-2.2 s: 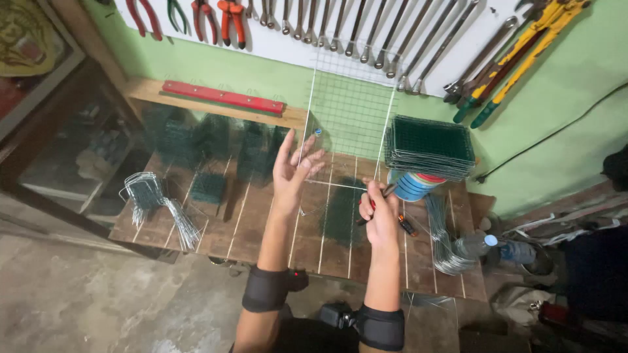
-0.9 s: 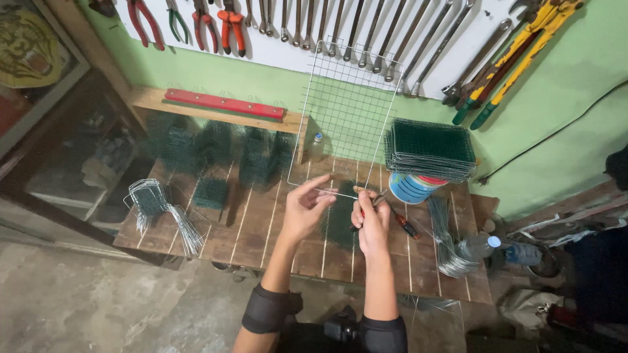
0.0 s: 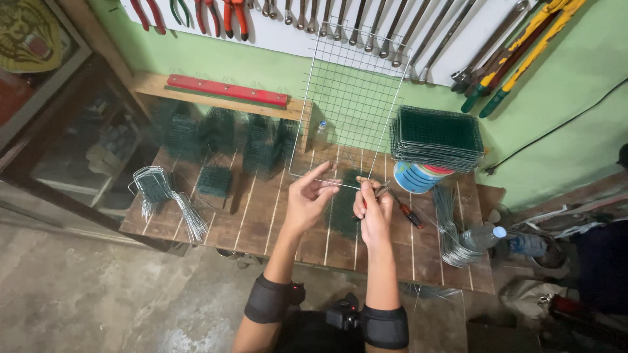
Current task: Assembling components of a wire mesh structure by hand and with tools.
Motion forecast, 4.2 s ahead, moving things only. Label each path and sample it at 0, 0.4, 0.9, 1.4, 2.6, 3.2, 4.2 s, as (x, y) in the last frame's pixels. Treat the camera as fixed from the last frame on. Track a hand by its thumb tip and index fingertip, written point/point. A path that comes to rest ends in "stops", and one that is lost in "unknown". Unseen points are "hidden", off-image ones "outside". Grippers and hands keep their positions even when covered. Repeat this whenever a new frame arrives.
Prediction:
wire mesh panel with rectangular metal frame: (351, 104) (349, 100) (354, 101) (342, 110) (316, 99) (317, 110) (338, 107)
small red-handled pliers: (375, 194) (376, 193) (374, 195) (377, 196) hidden hidden (365, 174)
right hand: (366, 182)/(357, 182) (366, 180)/(358, 180) (363, 181)/(354, 179) (367, 181)/(361, 184) (341, 185)/(336, 192) (339, 182)/(330, 188) (343, 187)/(358, 176)

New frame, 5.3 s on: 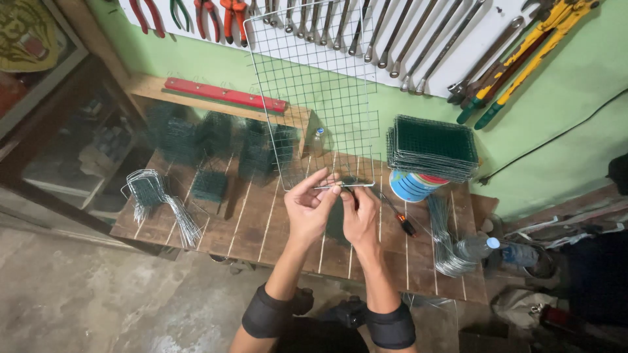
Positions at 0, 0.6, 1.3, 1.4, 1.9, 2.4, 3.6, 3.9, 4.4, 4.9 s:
wire mesh panel with rectangular metal frame: (319, 98) (329, 97) (332, 92) (329, 91) (350, 101) (366, 105) (395, 115) (398, 113) (410, 108) (391, 106)
small red-handled pliers: (353, 195) (350, 197) (350, 198) (354, 203) (375, 202) (383, 201) (424, 199) (427, 198) (427, 199) (390, 204)
left hand: (336, 189)/(328, 170) (338, 191)/(333, 170) (337, 185)/(333, 168) (336, 186)/(331, 168) (345, 193)/(338, 171) (355, 189)/(349, 169) (372, 192)/(368, 165) (374, 192)/(369, 165) (376, 183)/(372, 166) (379, 186)/(377, 168)
right hand: (343, 189)/(342, 185) (348, 194)/(343, 204) (341, 190)/(339, 187) (343, 196)/(347, 194) (362, 190)/(357, 190) (371, 189)/(367, 190) (414, 187)/(410, 190) (416, 186)/(411, 186) (415, 188)/(413, 194) (382, 206)/(380, 204)

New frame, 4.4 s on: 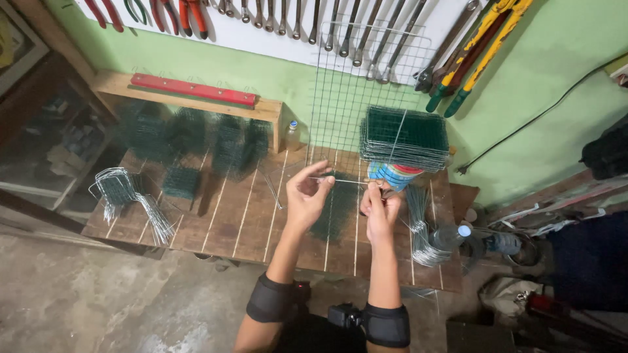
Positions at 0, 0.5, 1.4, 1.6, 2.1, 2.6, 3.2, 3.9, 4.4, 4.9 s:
wire mesh panel with rectangular metal frame: (363, 101) (343, 100) (337, 103) (339, 101) (355, 110) (364, 116) (369, 125) (345, 102) (345, 99) (346, 95)
small red-handled pliers: (384, 195) (352, 200) (339, 206) (339, 206) (350, 200) (363, 193) (369, 185) (355, 196) stops
left hand: (332, 180)/(327, 162) (334, 182)/(332, 164) (337, 186)/(334, 166) (338, 185)/(335, 167) (336, 183)/(337, 171) (342, 193)/(343, 170) (342, 193)/(344, 171) (340, 191)/(336, 170) (341, 189)/(338, 172) (337, 184)/(335, 168)
right hand: (371, 184)/(370, 190) (344, 202)/(343, 200) (347, 189)/(338, 205) (348, 188)/(337, 207) (346, 186)/(339, 207) (347, 194)/(354, 186) (347, 198)/(359, 178) (343, 190)/(347, 187) (347, 188)/(343, 183) (342, 187)/(339, 185)

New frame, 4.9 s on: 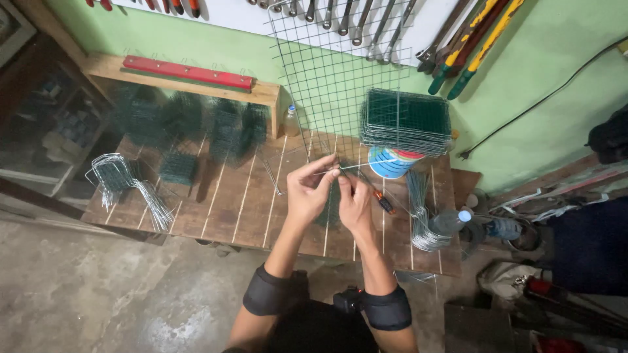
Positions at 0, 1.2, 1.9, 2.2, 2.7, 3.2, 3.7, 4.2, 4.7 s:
wire mesh panel with rectangular metal frame: (345, 78) (353, 91) (347, 92) (348, 88) (351, 81) (324, 86) (328, 86) (336, 91) (341, 88)
small red-handled pliers: (350, 181) (385, 175) (384, 176) (383, 177) (377, 179) (353, 186) (349, 179) stops
left hand: (336, 172)/(333, 156) (316, 172)/(318, 145) (313, 174)/(315, 147) (313, 171)/(315, 150) (303, 161)/(305, 144) (315, 166)/(311, 145) (319, 168)/(316, 150) (321, 170)/(319, 152) (324, 170)/(322, 151)
right hand: (341, 176)/(338, 174) (378, 162)/(376, 168) (377, 162)/(371, 169) (375, 163)/(372, 170) (366, 165)/(369, 172) (334, 178)/(337, 167) (337, 176)/(341, 170) (336, 181)/(340, 178) (340, 179)/(345, 173)

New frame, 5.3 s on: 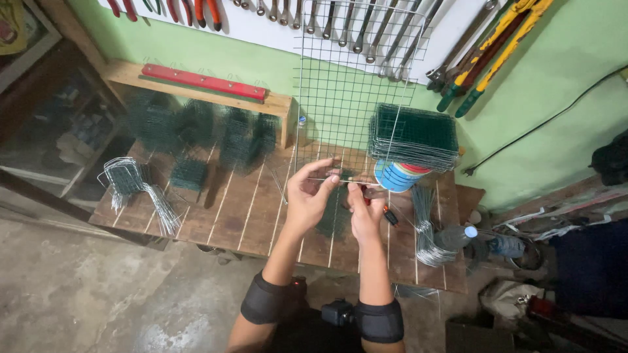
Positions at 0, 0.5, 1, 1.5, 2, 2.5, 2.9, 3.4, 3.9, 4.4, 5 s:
wire mesh panel with rectangular metal frame: (351, 93) (339, 94) (332, 104) (335, 92) (336, 99) (338, 99) (339, 97) (334, 104) (348, 94) (346, 98) (336, 100)
small red-handled pliers: (364, 194) (357, 194) (358, 192) (350, 193) (354, 195) (354, 198) (355, 195) (355, 194) (352, 194) (350, 194) (346, 195)
left hand: (337, 179)/(333, 160) (311, 182)/(305, 152) (293, 182)/(287, 151) (287, 173)/(280, 150) (287, 179)/(284, 154) (286, 174)/(284, 154) (284, 173)/(286, 154) (298, 180)/(289, 151) (297, 172)/(282, 147) (295, 170)/(282, 146) (290, 172)/(276, 148)
right hand: (352, 184)/(357, 181) (342, 183)/(339, 180) (345, 180)/(342, 178) (336, 177)/(333, 176) (340, 182)/(338, 180) (340, 185)/(337, 182) (341, 182)/(337, 180) (343, 178)/(339, 177) (339, 180)/(335, 178) (336, 181)/(333, 179) (331, 182)/(328, 178)

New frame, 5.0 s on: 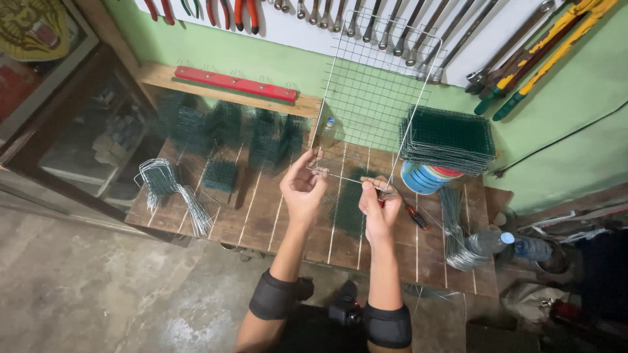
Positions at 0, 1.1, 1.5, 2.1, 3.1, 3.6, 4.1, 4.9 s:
wire mesh panel with rectangular metal frame: (372, 102) (367, 105) (359, 103) stops
left hand: (324, 174)/(311, 149) (337, 183)/(331, 157) (330, 179)/(320, 158) (326, 183)/(318, 156) (336, 180)/(314, 153) (344, 191)/(327, 154) stops
right hand: (366, 183)/(362, 180) (365, 181)/(361, 179) (358, 182)/(353, 179) (354, 183)/(350, 180) (356, 182)/(352, 182) stops

